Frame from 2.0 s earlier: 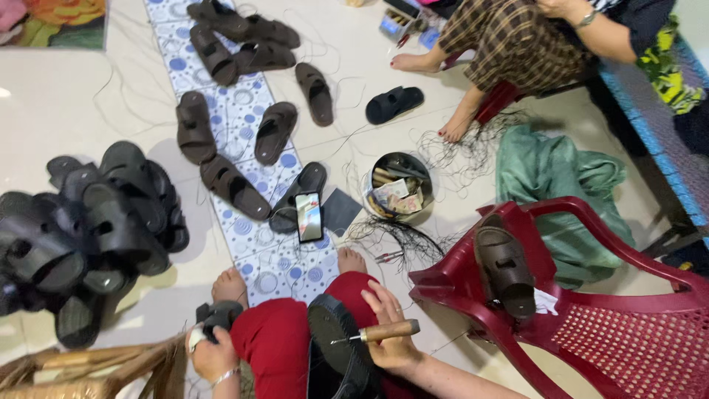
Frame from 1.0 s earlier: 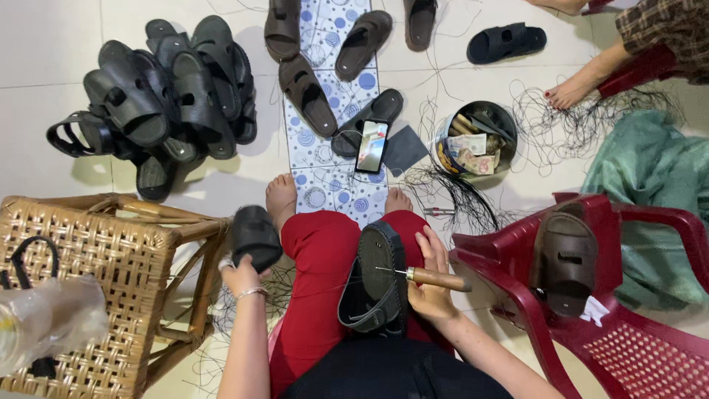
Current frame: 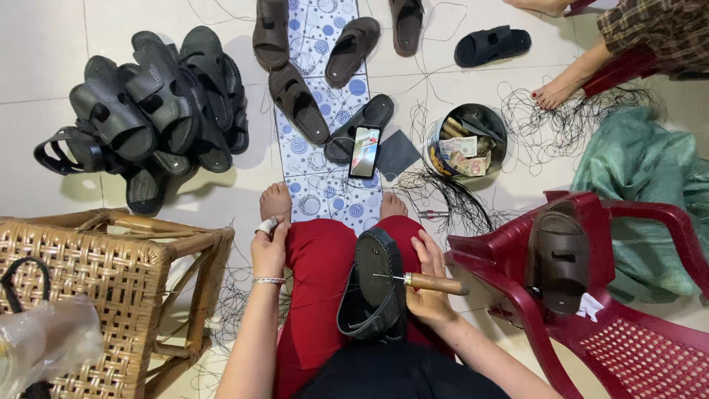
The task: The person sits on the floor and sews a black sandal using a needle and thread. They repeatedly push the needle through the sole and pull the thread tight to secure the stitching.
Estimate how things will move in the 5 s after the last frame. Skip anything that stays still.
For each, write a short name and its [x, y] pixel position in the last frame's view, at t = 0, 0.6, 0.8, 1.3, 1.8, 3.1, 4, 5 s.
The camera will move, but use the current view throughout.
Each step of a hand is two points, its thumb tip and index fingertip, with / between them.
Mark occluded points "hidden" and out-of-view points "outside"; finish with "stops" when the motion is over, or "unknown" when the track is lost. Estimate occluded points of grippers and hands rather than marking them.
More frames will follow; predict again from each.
left hand: [285, 225]/[283, 218] [333, 264]/[334, 251] [384, 299]/[389, 287] [378, 286]/[375, 268] [378, 286]/[373, 262] [370, 289]/[360, 256] [362, 283]/[354, 275] [220, 235]/[206, 235]
right hand: [409, 284]/[412, 239] [402, 280]/[410, 241] [403, 287]/[411, 242] [400, 278]/[413, 243] stops

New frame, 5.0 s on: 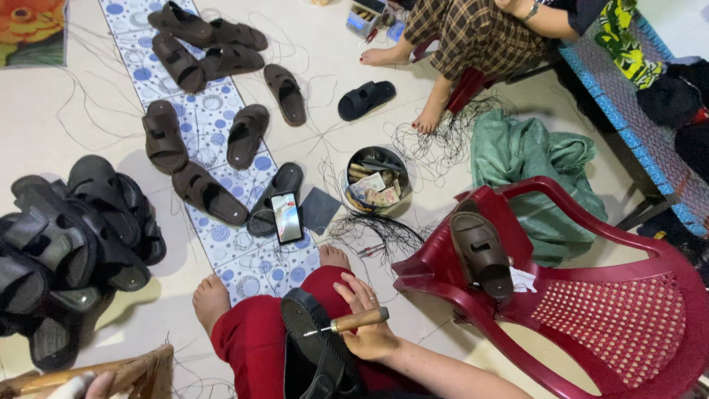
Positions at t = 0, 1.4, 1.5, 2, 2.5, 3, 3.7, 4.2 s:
left hand: [142, 354]/[125, 361] [311, 334]/[303, 330] [311, 356]/[305, 341] [313, 374]/[312, 368] [313, 357]/[292, 320] [323, 348]/[304, 309] [340, 347]/[302, 324] [328, 343]/[297, 322]
right hand: [335, 323]/[334, 286] [327, 332]/[334, 329] [325, 327]/[333, 329] [329, 337]/[328, 324] [329, 334]/[317, 311] [334, 333]/[319, 311] [340, 321]/[343, 331] [333, 322]/[329, 332]

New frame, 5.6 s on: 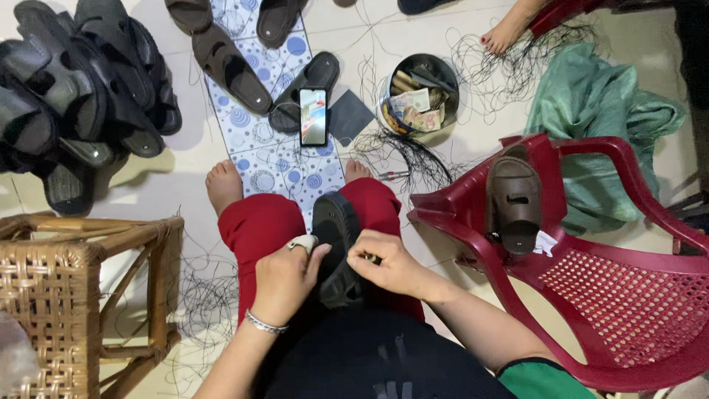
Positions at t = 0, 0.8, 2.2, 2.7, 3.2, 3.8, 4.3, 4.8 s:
black sandal with heel strap: [337, 250] [324, 255] [327, 244] [319, 251] [324, 247] [334, 244] [333, 248] [332, 251]
wooden-handled sewing awl: [369, 257] [366, 245] [377, 242] [373, 235] [362, 234] [363, 232] [364, 236] [393, 229]
black sewing thread: [338, 255] [326, 260] [347, 242] [270, 251] [337, 237] hidden hidden [346, 240]
left hand: [329, 248]/[305, 261] [303, 267]/[306, 270] [355, 265]/[341, 247] [223, 231]/[180, 218] [339, 260]/[317, 195] [336, 265]/[332, 257] [331, 257]/[327, 226] [327, 251]/[314, 239]
right hand: [348, 258]/[352, 264] [349, 234]/[349, 236] [350, 242]/[345, 255] [363, 244]/[345, 239] [354, 238]/[348, 231] [356, 236]/[340, 216] [355, 235]/[337, 216] [370, 237]/[361, 231]

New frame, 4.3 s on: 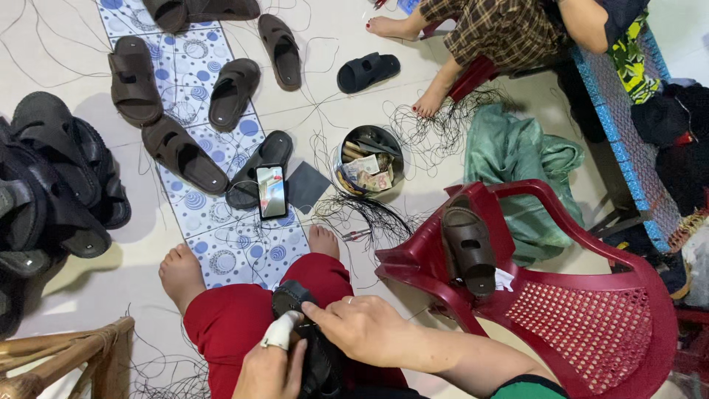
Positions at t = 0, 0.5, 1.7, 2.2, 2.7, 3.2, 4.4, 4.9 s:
wooden-handled sewing awl: [336, 320] [363, 307] [443, 227] [352, 327] [350, 303] [361, 306] [330, 321] [331, 320]
black sewing thread: hidden [318, 324] [355, 287] [237, 325] [261, 316] [235, 343] [283, 335] [291, 337]
left hand: [304, 345]/[297, 312] [300, 338]/[285, 327] [273, 369]/[265, 353] [162, 329]/[196, 302] [232, 322]/[247, 318] [105, 362]/[91, 368] [322, 375]/[318, 371] [295, 357]/[288, 358]
right hand: [327, 321]/[306, 305] [341, 320]/[332, 314] [429, 216]/[427, 218] [332, 337]/[326, 332] [330, 289]/[330, 314] [356, 320]/[330, 306] [324, 330]/[311, 309] [321, 330]/[310, 310]

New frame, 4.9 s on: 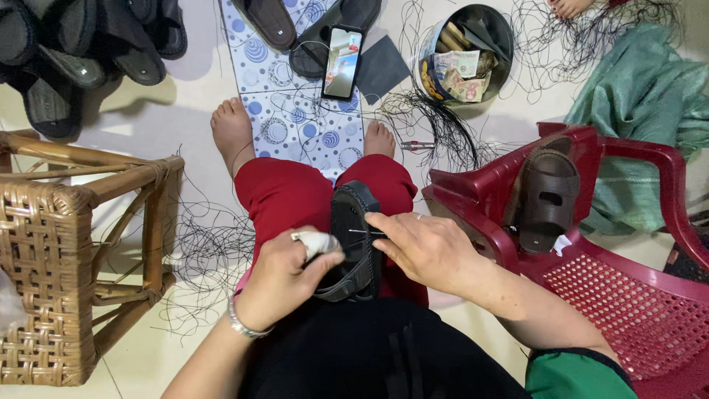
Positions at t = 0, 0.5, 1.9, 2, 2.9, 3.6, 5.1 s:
wooden-handled sewing awl: [393, 235] [395, 236] [429, 238] [435, 248] [422, 254] [396, 266] [528, 199]
black sewing thread: [347, 238] [348, 238] [385, 241] [396, 243] [398, 228] [361, 254] [422, 212]
left hand: [347, 259]/[339, 257] [361, 292]/[325, 297] [359, 235]/[355, 202] [364, 237]/[361, 207] [362, 225]/[341, 235] [364, 265]/[331, 292] [318, 238]/[321, 216]
right hand: [379, 242]/[374, 217] [378, 240]/[375, 215] [413, 239]/[409, 250] [438, 223]/[442, 247] [416, 235]/[414, 246] [376, 259]/[366, 246] [520, 180]/[530, 165]

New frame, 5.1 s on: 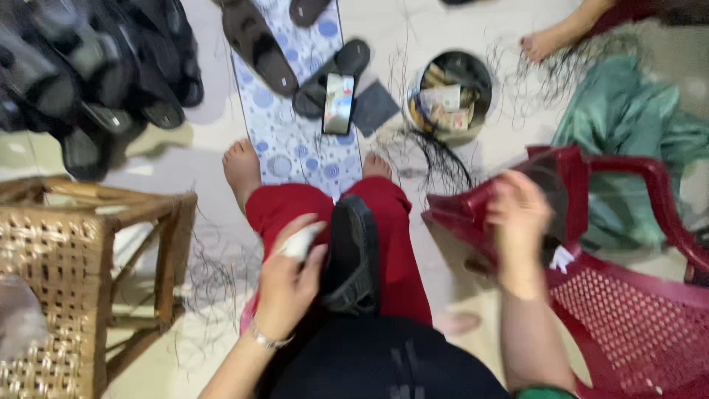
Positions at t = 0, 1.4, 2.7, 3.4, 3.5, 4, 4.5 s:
wooden-handled sewing awl: [510, 207] [430, 216] [386, 235] [391, 235] [396, 231] [417, 240] [384, 265]
black sewing thread: [410, 222] [289, 242] hidden hidden hidden hidden [352, 250]
left hand: [315, 246]/[317, 226] [184, 221]/[189, 230] [349, 241]/[341, 228] [342, 254]/[342, 219] [342, 247]/[341, 213] [352, 239]/[328, 254] [343, 252]/[352, 235]
right hand: [500, 190]/[507, 176] [417, 225]/[409, 184] [372, 238]/[371, 224] [377, 233]/[376, 224] [391, 238]/[378, 224] [404, 232]/[406, 248] [363, 262]/[355, 255]

